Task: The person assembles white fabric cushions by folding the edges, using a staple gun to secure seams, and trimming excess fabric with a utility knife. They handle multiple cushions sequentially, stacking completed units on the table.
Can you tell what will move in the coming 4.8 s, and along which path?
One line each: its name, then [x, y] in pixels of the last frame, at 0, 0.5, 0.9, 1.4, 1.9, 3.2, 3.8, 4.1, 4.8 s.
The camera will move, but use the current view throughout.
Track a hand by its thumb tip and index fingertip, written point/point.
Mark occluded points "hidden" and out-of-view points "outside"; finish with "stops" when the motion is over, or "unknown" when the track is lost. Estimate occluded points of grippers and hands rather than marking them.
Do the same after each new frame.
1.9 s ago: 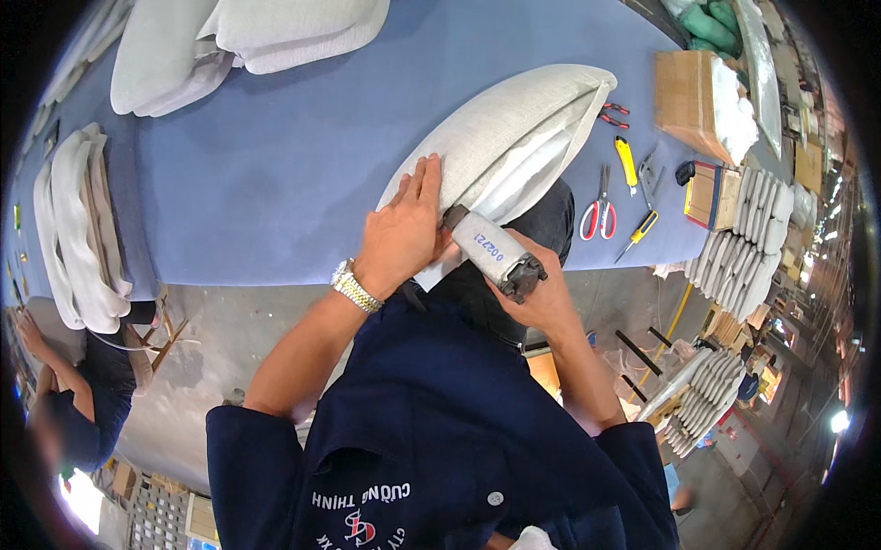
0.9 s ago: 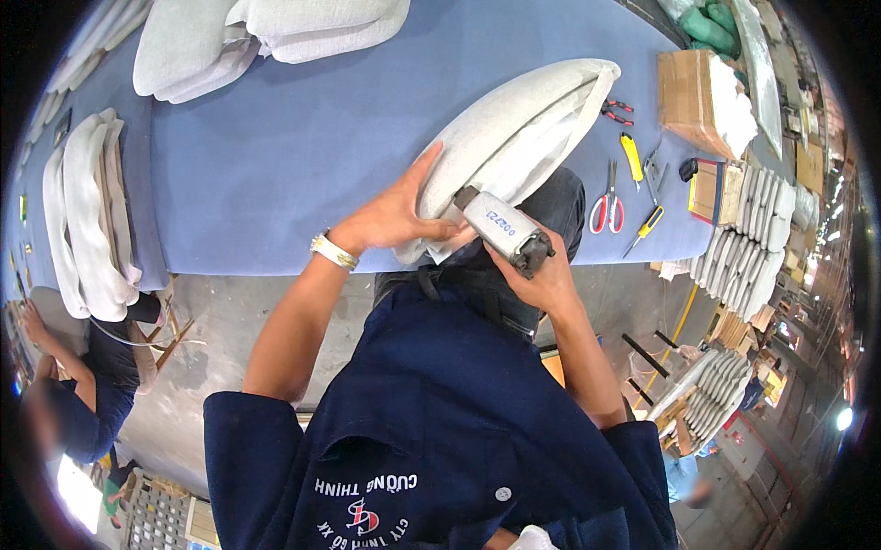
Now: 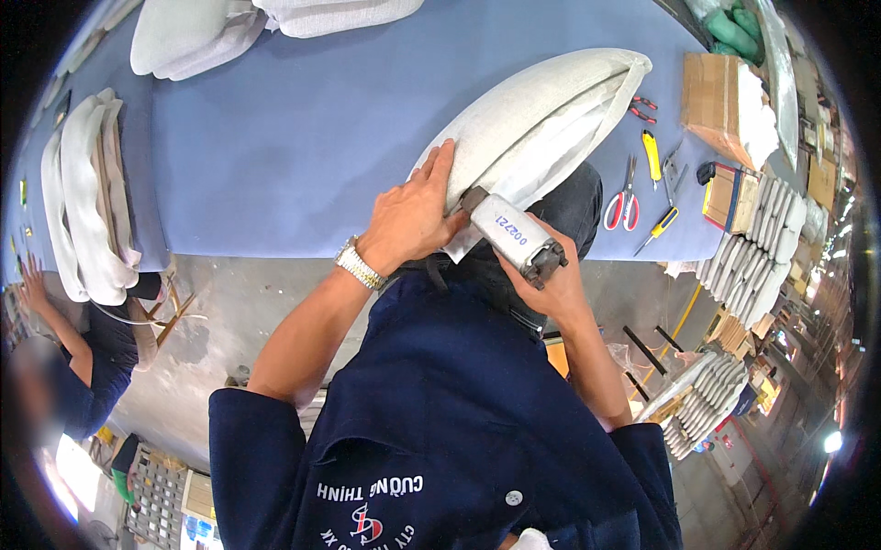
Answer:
silver pneumatic staple gun: [513, 235] [507, 244] [497, 225] [498, 240] [483, 241] [482, 249] [468, 250] [582, 229] [616, 171]
left hand: [458, 216]/[441, 142] [446, 222]/[443, 143] [444, 229]/[423, 149] [434, 229]/[431, 154] [432, 223]/[432, 154] [433, 222]/[415, 154] [424, 228]/[416, 159] [432, 223]/[417, 164] [453, 236]/[434, 175]
right hand: [498, 251]/[505, 223] [495, 263]/[497, 235] [487, 251]/[492, 216] [484, 260]/[490, 232] [477, 267]/[478, 222] [479, 273]/[476, 230] [466, 276]/[465, 235] [553, 250]/[573, 225] [567, 111]/[575, 102]

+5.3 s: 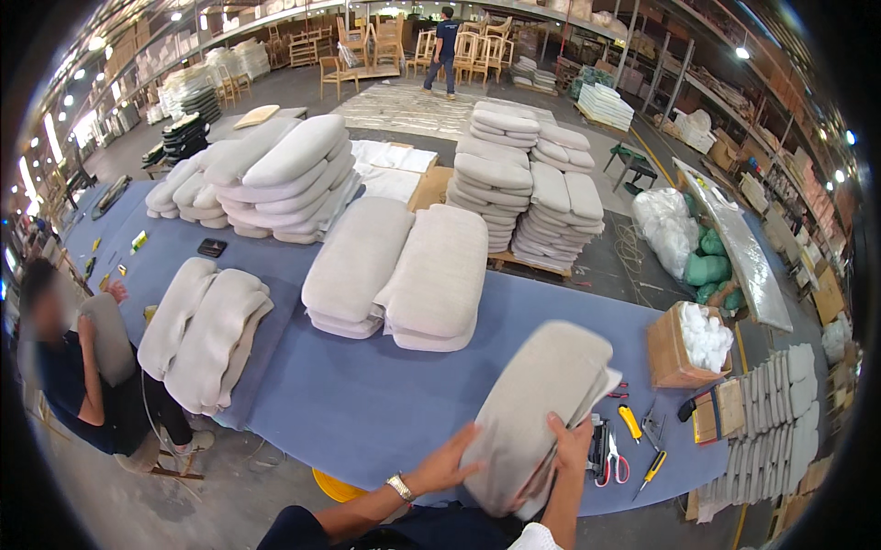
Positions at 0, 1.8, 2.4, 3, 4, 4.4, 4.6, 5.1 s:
white fabric cushion: [537, 415] [509, 430] [539, 419] [519, 420] [527, 424] stops
yellow utility knife: [630, 422] [630, 422] [630, 422] [647, 425] [570, 390] [563, 398] stops
left hand: [482, 464]/[478, 426] [491, 422]/[492, 420] [557, 400]/[566, 383] [539, 368]/[532, 354] [545, 363]/[538, 369] stops
right hand: [547, 419]/[573, 394] [542, 436]/[548, 424] [620, 436]/[633, 427] [635, 421]/[639, 421] [566, 369]/[570, 361] [561, 374]/[568, 364] stops

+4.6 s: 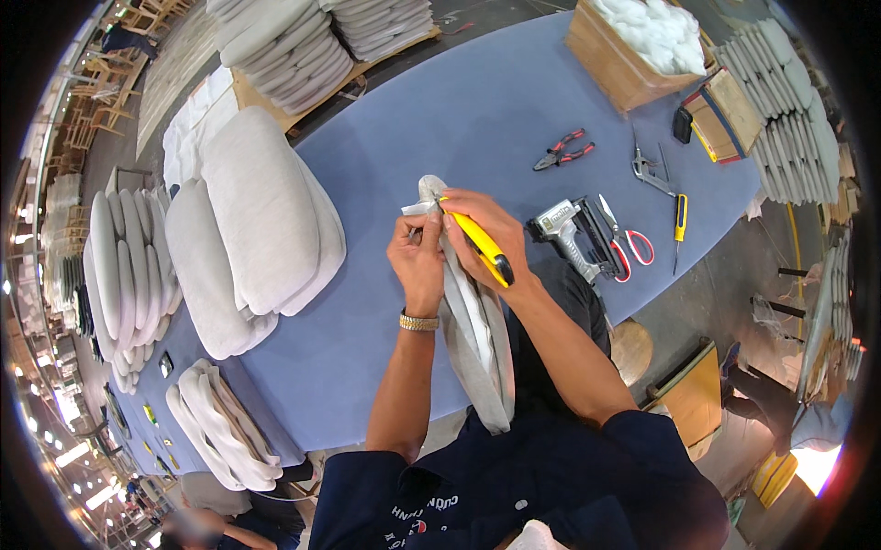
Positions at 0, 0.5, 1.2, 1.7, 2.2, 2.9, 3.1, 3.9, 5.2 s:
white fabric cushion: [472, 305] [472, 305] [470, 305] [463, 311] [461, 324] [465, 317] [472, 318] stops
yellow utility knife: [482, 246] [483, 251] [499, 277] [515, 313] [523, 337] [530, 347] [536, 340] [527, 343] [527, 357]
white fabric strip: hidden hidden [420, 213] [417, 217] [437, 230] [458, 273] [470, 289] [469, 286] [469, 296]
left hand: [434, 214]/[433, 223] [433, 213]/[434, 222] [429, 222]/[429, 234] [427, 225]/[426, 234] [448, 225]/[442, 233] [474, 278]/[450, 270] [487, 286]/[461, 278] [480, 286]/[460, 296] [464, 284]/[454, 302]
right hand: [451, 221]/[450, 205] [453, 224]/[454, 209] [470, 249]/[468, 235] [485, 289]/[483, 276] [492, 314]/[493, 303] [502, 326]/[502, 314] [506, 325]/[507, 310] [501, 331]/[504, 313] [505, 337]/[509, 322]

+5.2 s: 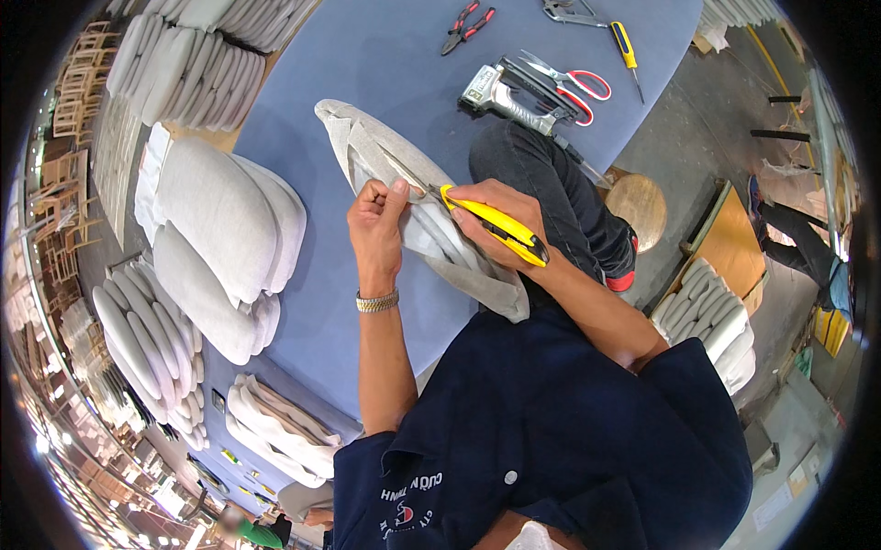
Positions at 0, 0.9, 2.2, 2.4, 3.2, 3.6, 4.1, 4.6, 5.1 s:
white fabric cushion: [424, 209] [420, 203] [417, 199] [419, 194] [414, 201] [418, 203] [424, 207] [450, 184] [450, 184]
yellow utility knife: [497, 227] [517, 257] [555, 306] [556, 306] [553, 312] [559, 325] [570, 327] [584, 93] [575, 100]
white fabric strip: [410, 190] [416, 214] [476, 230] [479, 223] [468, 259] [468, 263] [428, 248] [427, 261] [380, 291]
left hand: [399, 180]/[400, 203] [397, 183]/[399, 203] [484, 255]/[469, 257] [491, 246]/[474, 253] [478, 279]/[467, 288] [475, 281]/[468, 291] [408, 249]/[405, 255] [405, 290]/[405, 298] [332, 317]/[336, 315]
right hand: [458, 212]/[454, 195] [482, 242]/[474, 224] [516, 287]/[514, 274] [519, 292]/[516, 274] [517, 304]/[513, 280] [527, 310]/[519, 292] [536, 315]/[533, 295] [567, 112]/[581, 90] [424, 300]/[408, 277]

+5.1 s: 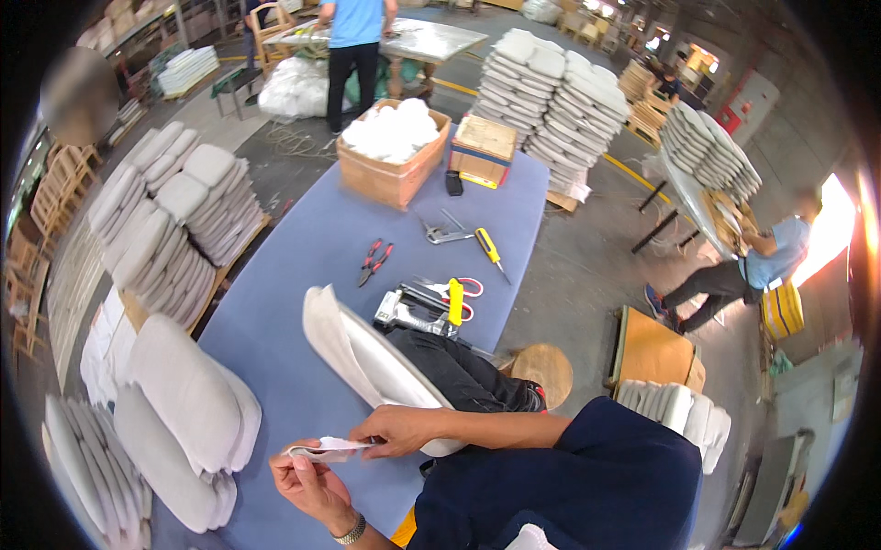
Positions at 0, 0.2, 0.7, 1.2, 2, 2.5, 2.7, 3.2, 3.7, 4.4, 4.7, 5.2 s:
white fabric cushion: [374, 368] [374, 368] [374, 368] [374, 368] [387, 371] [374, 391] [366, 447] [392, 449] [387, 448] [388, 442] [383, 441] [402, 440]
white fabric strip: [330, 448] [314, 474] [389, 482] [421, 523] hidden hidden hidden hidden hidden hidden hidden hidden
left hand: [297, 458]/[299, 460] [269, 502]/[275, 504] [392, 476]/[386, 466] [426, 527]/[423, 525] [387, 456]/[389, 451] [375, 454]/[383, 449] [386, 507]/[384, 499] [379, 504]/[393, 504] [377, 431]/[340, 412] [363, 378]/[352, 367] [355, 370]/[349, 363] [373, 363]/[356, 342]
right hand: [365, 458]/[350, 444] [377, 439]/[365, 437] [390, 489]/[375, 489] [383, 432]/[353, 426] [384, 366]/[393, 333] [369, 395]/[374, 356] [373, 447]/[369, 406] [359, 373]/[353, 360] [346, 359]/[346, 356] [364, 353]/[353, 350] [360, 351]/[350, 345] [376, 357]/[366, 344]

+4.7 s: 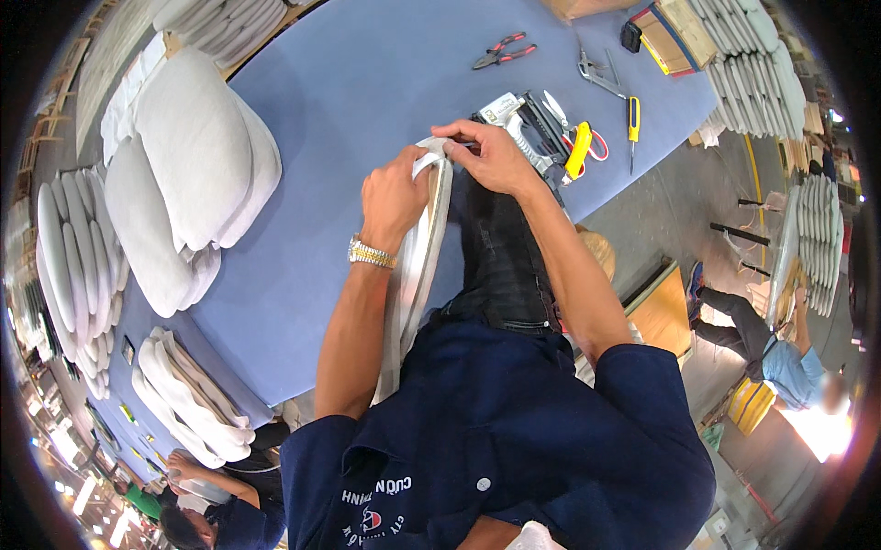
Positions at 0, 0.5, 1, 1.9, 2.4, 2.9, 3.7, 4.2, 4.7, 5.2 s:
white fabric cushion: [416, 264] [435, 270] [436, 258] [419, 276] [423, 285] [419, 286] [436, 276] [440, 257] [388, 210] [379, 181]
left hand: [428, 166]/[423, 154] [453, 167]/[444, 132] [472, 184]/[458, 157] [473, 179]/[453, 160] [471, 180]/[463, 162] [471, 178]/[463, 157] [386, 266]/[375, 249] [360, 339]/[360, 320] [311, 317]/[310, 290] [289, 302]/[292, 283]
right hand: [446, 146]/[435, 133] [462, 163]/[456, 140] [479, 176]/[472, 163] [474, 186]/[467, 166] [486, 173]/[479, 163] [486, 166]/[478, 159] [500, 179]/[488, 157] [514, 131]/[480, 114] [475, 93]/[458, 76] [330, 288]/[305, 266]

